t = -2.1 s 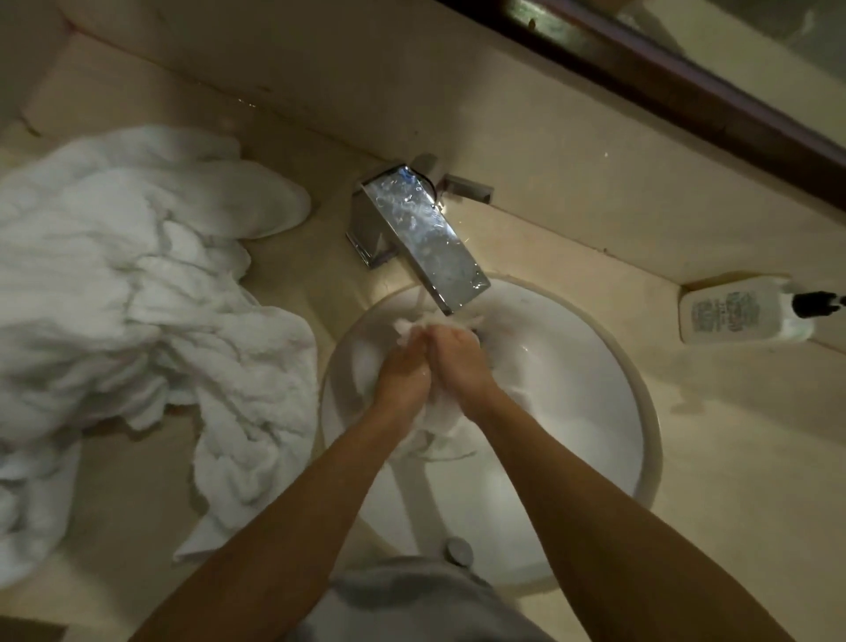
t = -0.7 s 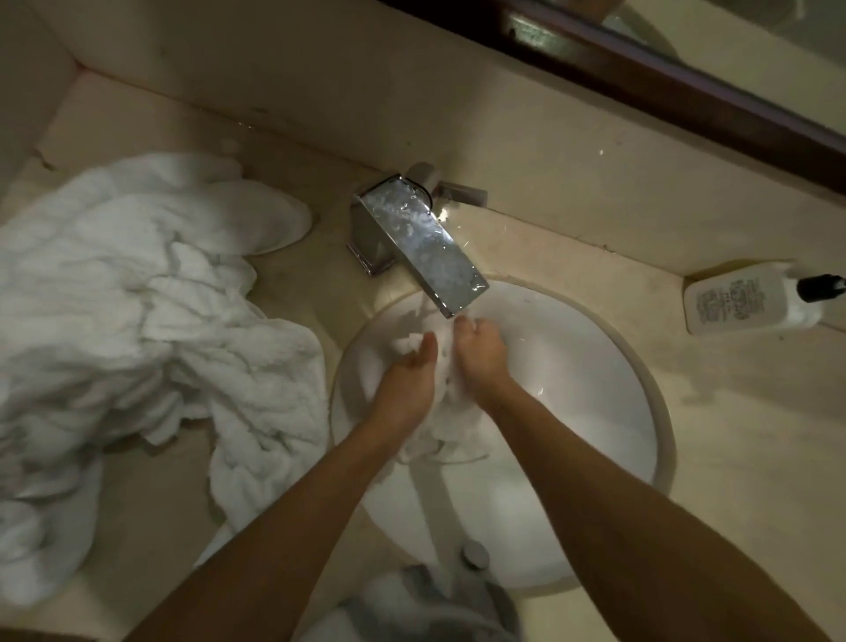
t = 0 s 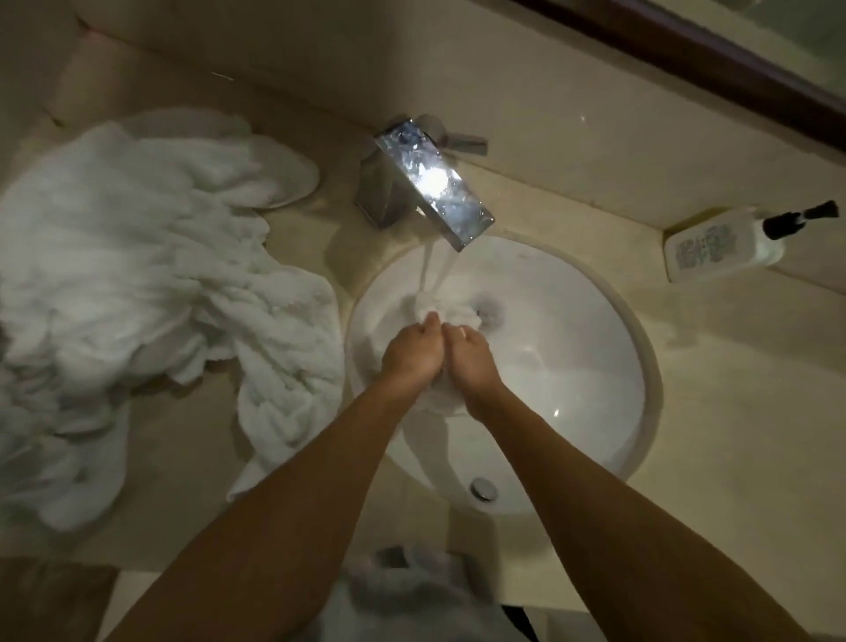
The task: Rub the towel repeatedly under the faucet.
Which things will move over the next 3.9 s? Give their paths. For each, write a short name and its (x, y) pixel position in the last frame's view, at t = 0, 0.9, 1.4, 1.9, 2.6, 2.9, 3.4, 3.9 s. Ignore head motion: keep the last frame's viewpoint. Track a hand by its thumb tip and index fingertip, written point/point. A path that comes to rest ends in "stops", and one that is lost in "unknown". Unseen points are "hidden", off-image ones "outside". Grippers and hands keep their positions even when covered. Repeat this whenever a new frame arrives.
small wet white towel with red flower emblem: (446, 347) (438, 357) (446, 356) (453, 356) (475, 340) (442, 361) (432, 361) (431, 360)
left hand: (431, 311)/(435, 336) (426, 264)/(434, 296) unknown
right hand: (449, 326)/(430, 339) (449, 264)/(436, 286) unknown

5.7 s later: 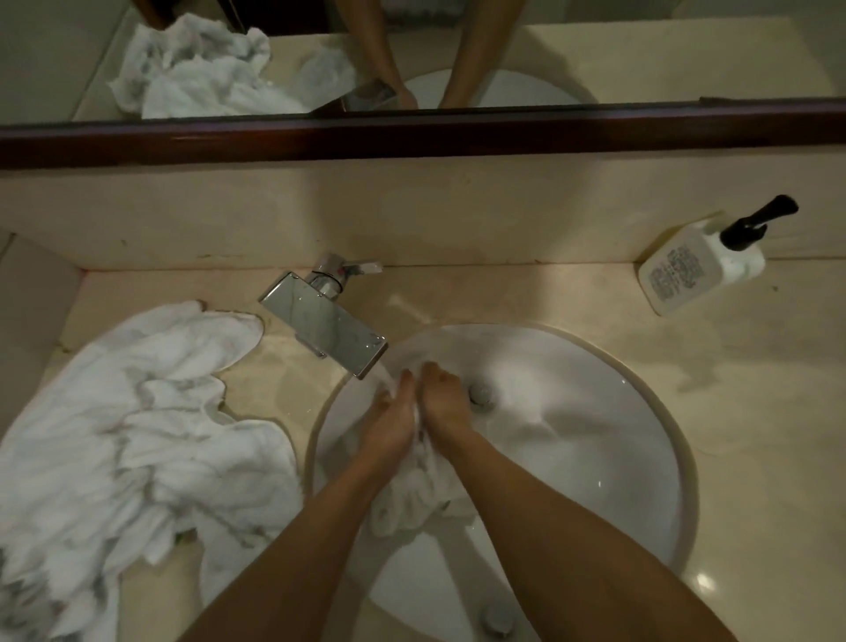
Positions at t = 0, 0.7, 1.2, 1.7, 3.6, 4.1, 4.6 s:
small wet white towel with red flower emblem: (420, 474) (440, 450) (438, 473) (437, 452) (417, 449) (458, 463) (448, 458)
left hand: (398, 371)/(407, 385) (360, 402)/(377, 393) (338, 453)/(353, 489) (426, 475)/(376, 457) (440, 467)/(410, 501) (356, 425)/(392, 434) (372, 410)/(364, 427)
right hand: (412, 363)/(408, 387) (552, 393)/(555, 405) (535, 464)/(556, 485) (444, 463)/(489, 466) (417, 374)/(430, 384) (542, 440)/(505, 435) (481, 466)/(473, 452)

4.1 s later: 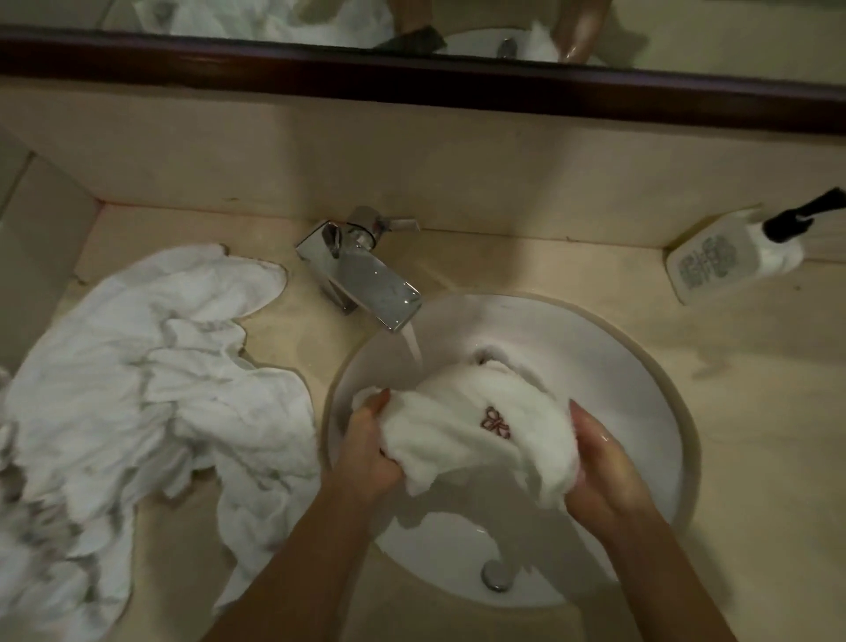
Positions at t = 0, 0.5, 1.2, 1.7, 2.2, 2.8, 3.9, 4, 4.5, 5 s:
small wet white towel with red flower emblem: (473, 429) (461, 424) (438, 407) (434, 428) (452, 407) (458, 397) (459, 406) (452, 404) (422, 424) (448, 404)
left hand: (374, 384)/(408, 396) (392, 371)/(379, 387) (422, 342)/(436, 341) (398, 344)/(418, 352) (449, 318)/(447, 325) (384, 338)/(397, 340) (443, 330)/(450, 346) (433, 324)/(430, 337) (386, 370)/(405, 370) (445, 326)/(443, 337)
right hand: (559, 413)/(521, 406) (495, 433)/(485, 420) (427, 343)/(433, 340) (375, 332)/(393, 332) (494, 351)/(467, 353) (387, 332)/(386, 331) (481, 391)/(475, 384) (468, 389)/(468, 379) (381, 354)/(399, 345) (476, 369)/(479, 365)

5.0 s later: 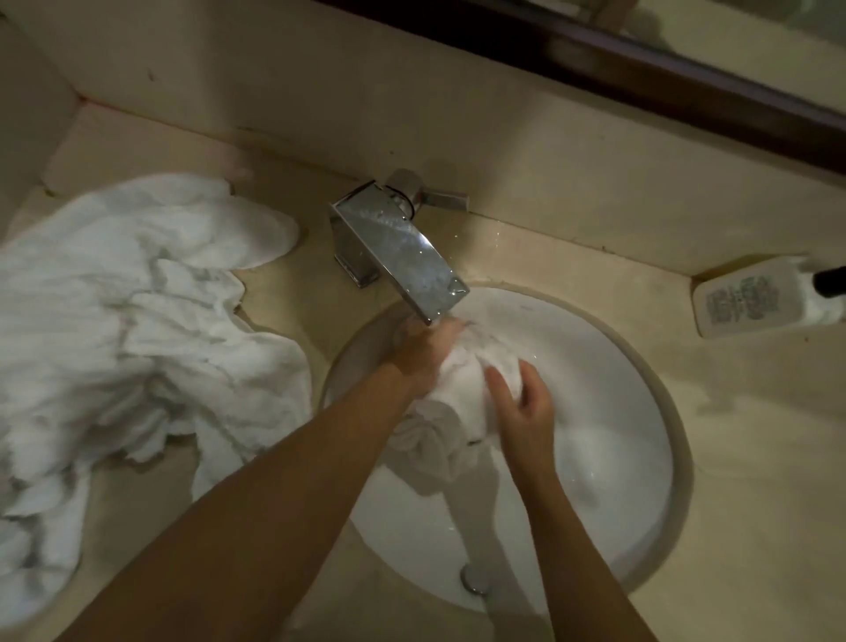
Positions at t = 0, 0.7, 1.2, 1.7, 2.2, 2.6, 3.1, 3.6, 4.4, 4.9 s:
small wet white towel with red flower emblem: (453, 400) (435, 414) (436, 388) (424, 423) (443, 405) (440, 408) (426, 419) (420, 431) (439, 409) (431, 396)
left hand: (464, 318)/(456, 328) (421, 349)/(412, 343) (427, 343)/(420, 351) (397, 331)/(419, 344) (400, 386)/(411, 396) (422, 322)/(429, 340) (414, 335)/(431, 356) (407, 325)/(425, 332) (434, 348)/(443, 367) (408, 361)/(431, 380)
right hand: (492, 369)/(493, 365) (433, 326)/(432, 340) (460, 365)/(457, 361) (388, 322)/(387, 348) (472, 409)/(455, 395) (453, 356)/(444, 351) (437, 315)/(425, 322) (412, 324)/(415, 332) (473, 360)/(470, 384) (461, 357)/(454, 367)

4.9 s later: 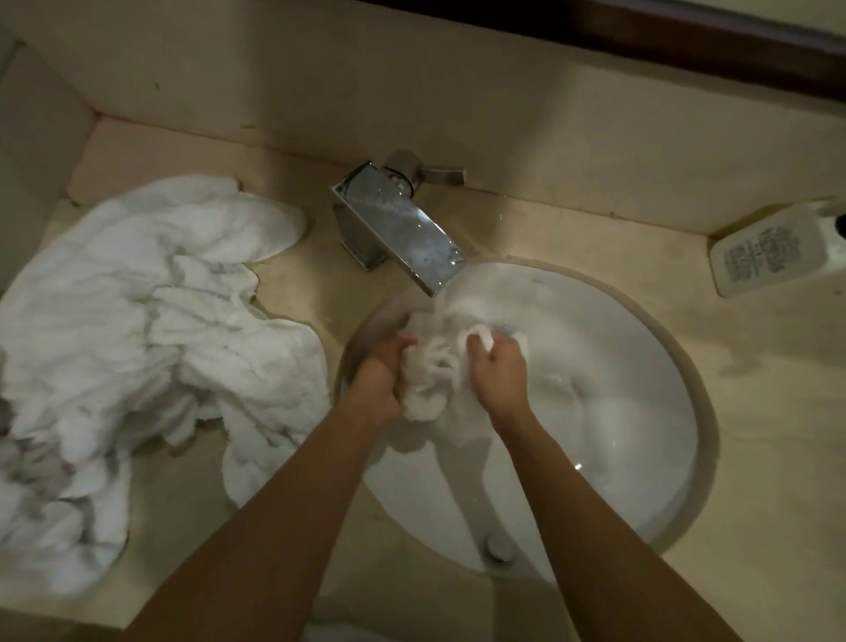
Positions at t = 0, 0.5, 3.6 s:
small wet white towel with red flower emblem: (444, 373) (442, 395) (434, 399)
left hand: (419, 340)/(443, 356) (403, 294)/(437, 304) (412, 334)/(423, 342)
right hand: (472, 333)/(466, 344) (436, 291)/(422, 308) (439, 314)/(427, 328)

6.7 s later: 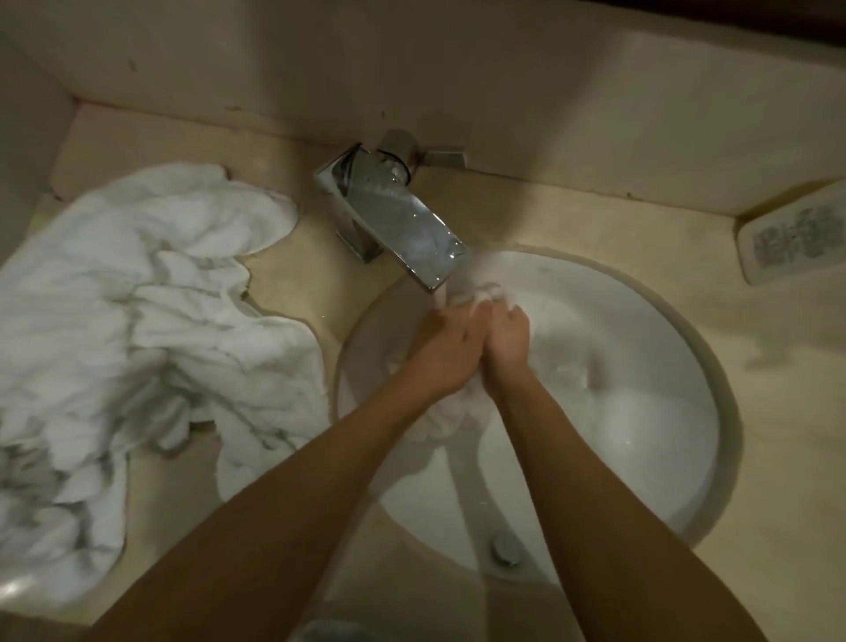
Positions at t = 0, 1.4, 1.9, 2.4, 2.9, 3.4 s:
small wet white towel with red flower emblem: (463, 397) (455, 365) (468, 372) (448, 371) (449, 369) hidden
left hand: (483, 307)/(476, 313) (413, 334)/(414, 331) (409, 358)/(447, 341) (438, 325)/(449, 349) (428, 334)/(420, 332) unknown
right hand: (479, 298)/(468, 310) (475, 323)/(470, 309) (522, 342)/(496, 335) (466, 335)/(452, 342) (466, 331)/(451, 328) unknown

